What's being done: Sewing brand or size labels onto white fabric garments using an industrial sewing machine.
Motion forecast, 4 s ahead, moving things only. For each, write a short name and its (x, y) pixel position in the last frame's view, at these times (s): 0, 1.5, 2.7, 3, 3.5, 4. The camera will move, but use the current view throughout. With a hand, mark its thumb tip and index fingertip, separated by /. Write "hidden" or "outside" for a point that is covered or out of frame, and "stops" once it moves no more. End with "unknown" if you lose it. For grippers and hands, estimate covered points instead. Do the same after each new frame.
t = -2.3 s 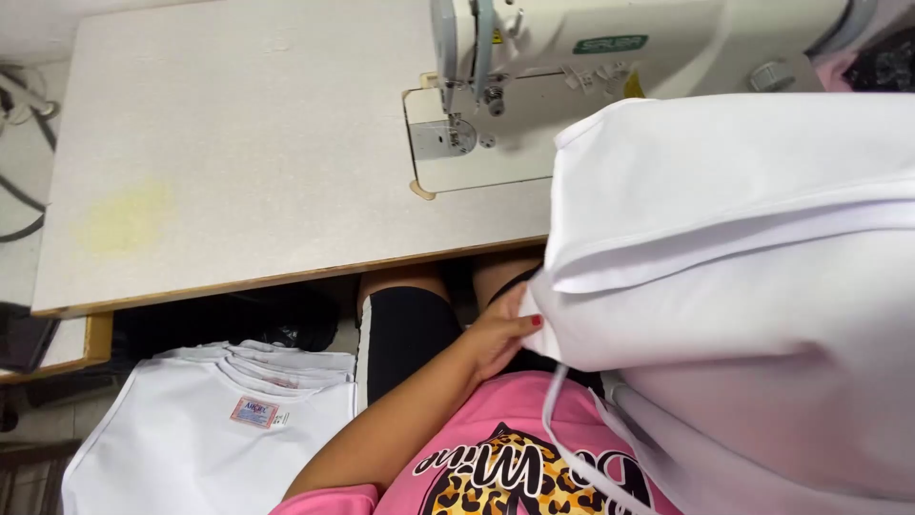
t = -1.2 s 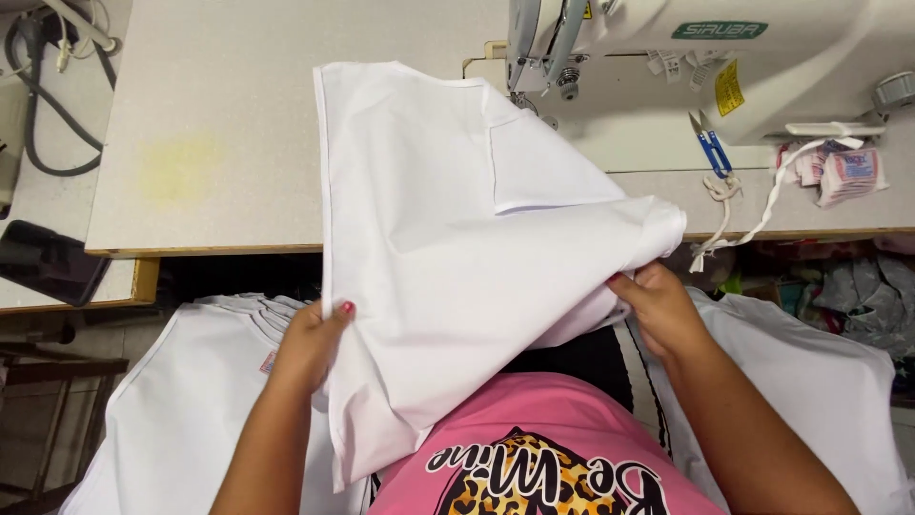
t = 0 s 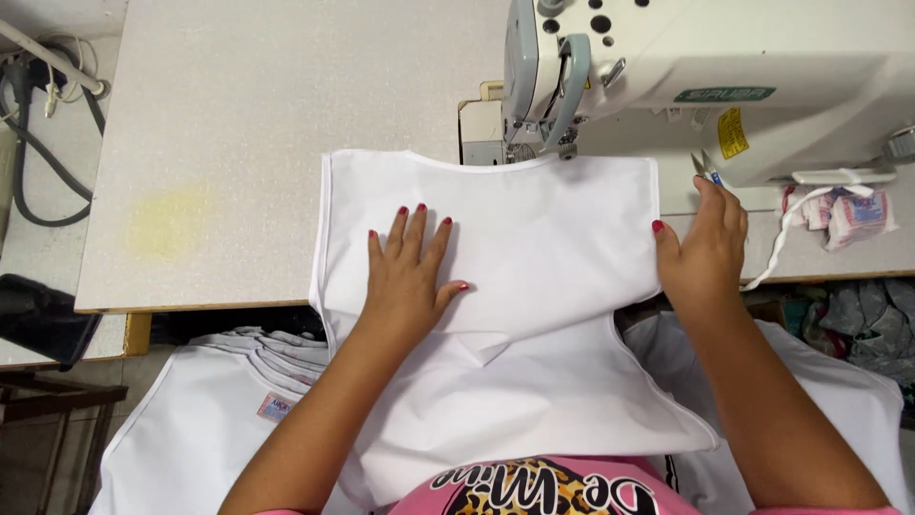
white sleeveless garment: (493, 308) (520, 275) (510, 258) (518, 256) (523, 269) (538, 261)
left hand: (473, 294)/(452, 236) (483, 207)/(477, 223) (481, 204)/(462, 162) (483, 209)/(473, 176) (550, 284)/(542, 245) (560, 330)/(567, 299)
right hand: (659, 228)/(684, 194) (526, 185)/(507, 169) (537, 224)/(548, 187) (590, 202)/(591, 184) (637, 260)/(639, 278) (911, 259)/(911, 265)

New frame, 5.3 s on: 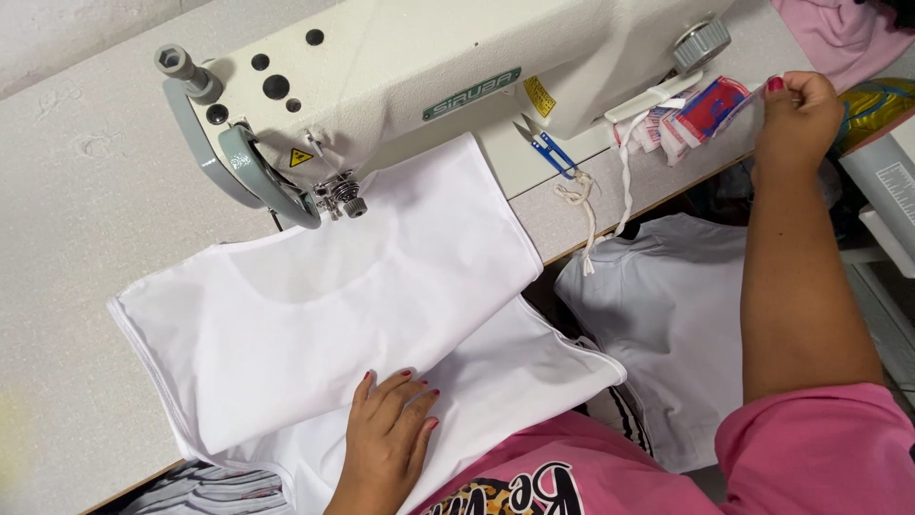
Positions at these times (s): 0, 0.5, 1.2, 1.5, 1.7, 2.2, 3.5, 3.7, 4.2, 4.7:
red and blue brand label: hidden hidden (708, 110) (708, 109) (758, 67) (757, 111) (355, 358) (351, 359) (346, 346) (338, 261)
left hand: (430, 413)/(433, 397) (431, 412)/(435, 398) (430, 413)/(435, 400) (428, 414)/(435, 401) (430, 413)/(436, 397) (413, 419)/(418, 398) (336, 349)/(335, 338) (337, 348)/(338, 339) (334, 315)/(332, 318) (347, 245)/(341, 239)
right hand: (768, 84)/(768, 82) (723, 93)/(733, 87) (735, 88)/(740, 86) (719, 105)/(727, 76) (754, 86)/(802, 27) (763, 105)/(788, 66) (369, 340)/(354, 330) (362, 339)/(346, 336) (371, 324)/(358, 316) (363, 258)/(341, 262)

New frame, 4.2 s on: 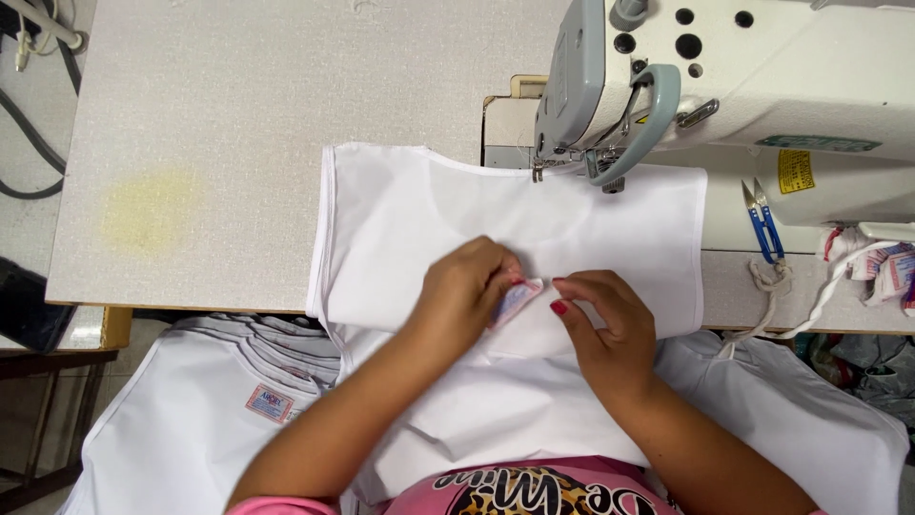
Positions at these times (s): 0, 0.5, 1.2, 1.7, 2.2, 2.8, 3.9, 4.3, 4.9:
red and blue brand label: (516, 299) (519, 218) (504, 205) (508, 196) (524, 200) hidden (514, 195) stops
left hand: (524, 267)/(516, 268) (526, 209)/(521, 201) (504, 262)/(495, 218) (503, 228)/(503, 195) (517, 182)/(517, 185) (534, 208)/(526, 206) (449, 100)/(459, 63) (505, 247)/(497, 207) (500, 239)/(494, 199)
right hand: (560, 293)/(553, 280) (551, 230)/(532, 222) (551, 236)/(527, 221) (554, 230)/(530, 214) (556, 235)/(531, 217) (556, 236)/(530, 215) (557, 239)/(529, 212) (557, 234)/(528, 212) (560, 227)/(531, 205)

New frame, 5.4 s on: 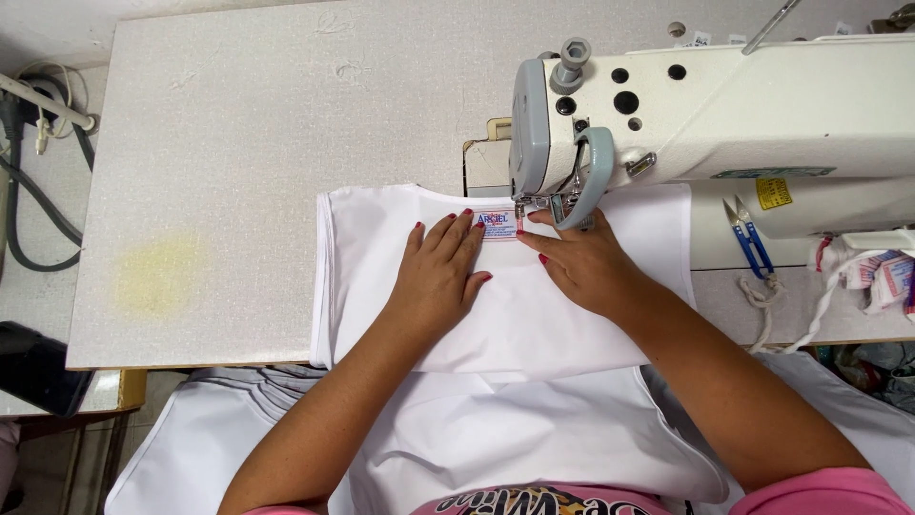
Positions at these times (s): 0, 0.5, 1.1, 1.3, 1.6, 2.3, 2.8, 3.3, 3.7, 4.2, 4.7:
small white size label: hidden hidden (527, 347) (519, 359) (521, 373) (530, 370) (533, 360) (536, 223) (528, 227) stops
right hand: (550, 254)/(517, 233) (676, 195)/(673, 207) (542, 366)/(528, 364) (553, 361)/(560, 331) (551, 354)/(540, 368) (550, 360)/(558, 355) (550, 348)/(554, 337) (543, 213)/(565, 199) (532, 219)/(535, 210) (801, 257)/(824, 234) (845, 263)/(881, 236)

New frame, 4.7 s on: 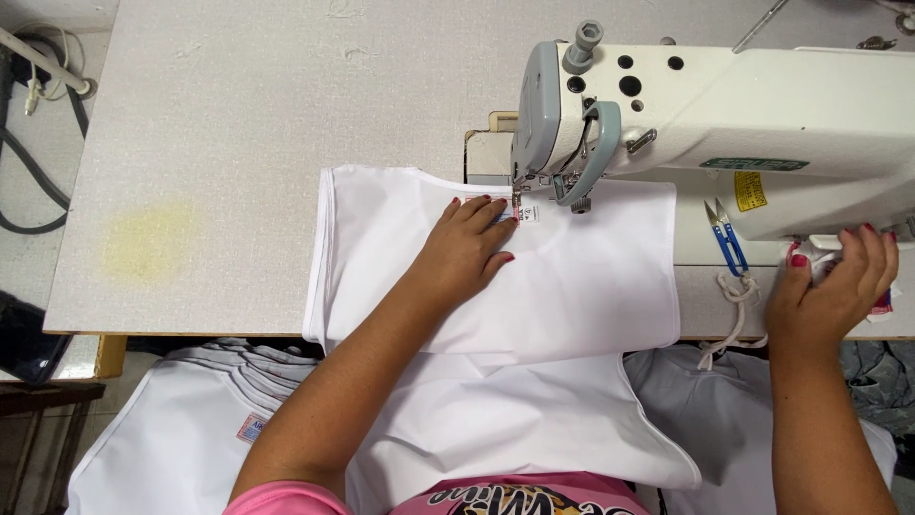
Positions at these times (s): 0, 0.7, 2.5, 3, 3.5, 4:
white sleeveless garment: (497, 332) (495, 320) (494, 324) (494, 326) (547, 326) (550, 334)
red and blue brand label: (502, 210) (504, 197) (511, 194) (506, 189) (622, 219) (632, 227)
small white size label: (529, 213) (526, 199) (530, 209) (527, 210) (588, 249) (592, 249)
left hand: (510, 255)/(514, 223) (508, 241)/(510, 206) (506, 247)/(517, 216) (506, 247)/(519, 214) (561, 296)/(571, 256) (562, 291)/(568, 255)

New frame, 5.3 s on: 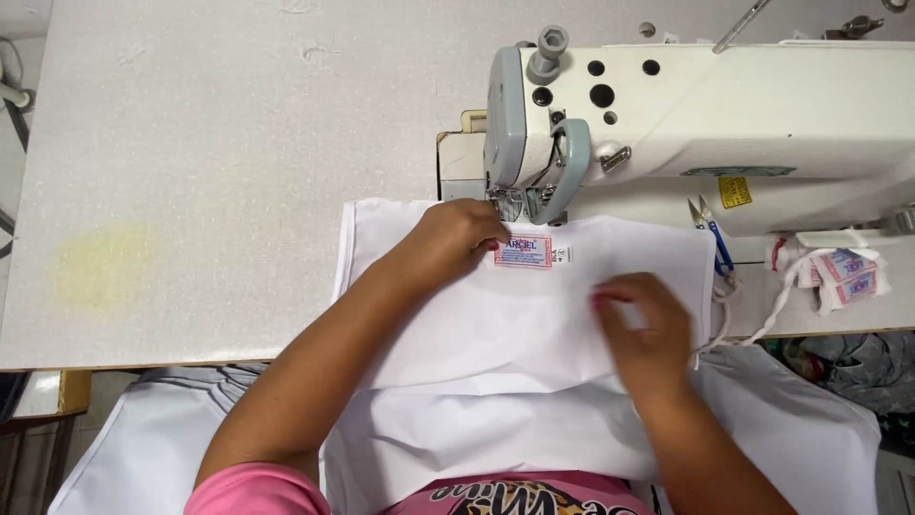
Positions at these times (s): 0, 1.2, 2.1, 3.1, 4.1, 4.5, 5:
red and blue brand label: (523, 252) (507, 242) stops
left hand: (494, 243)/(502, 242) (480, 238)/(486, 235) (481, 235)/(484, 234) (484, 225)/(487, 233) (474, 233)/(485, 231) (485, 230)/(484, 229) (485, 238)/(485, 237)
right hand: (615, 288)/(616, 282) (489, 259)/(502, 258) (498, 263)/(505, 254) (492, 263)/(497, 255) (498, 271)/(491, 257) (490, 266)/(494, 251) (493, 263)/(506, 252)

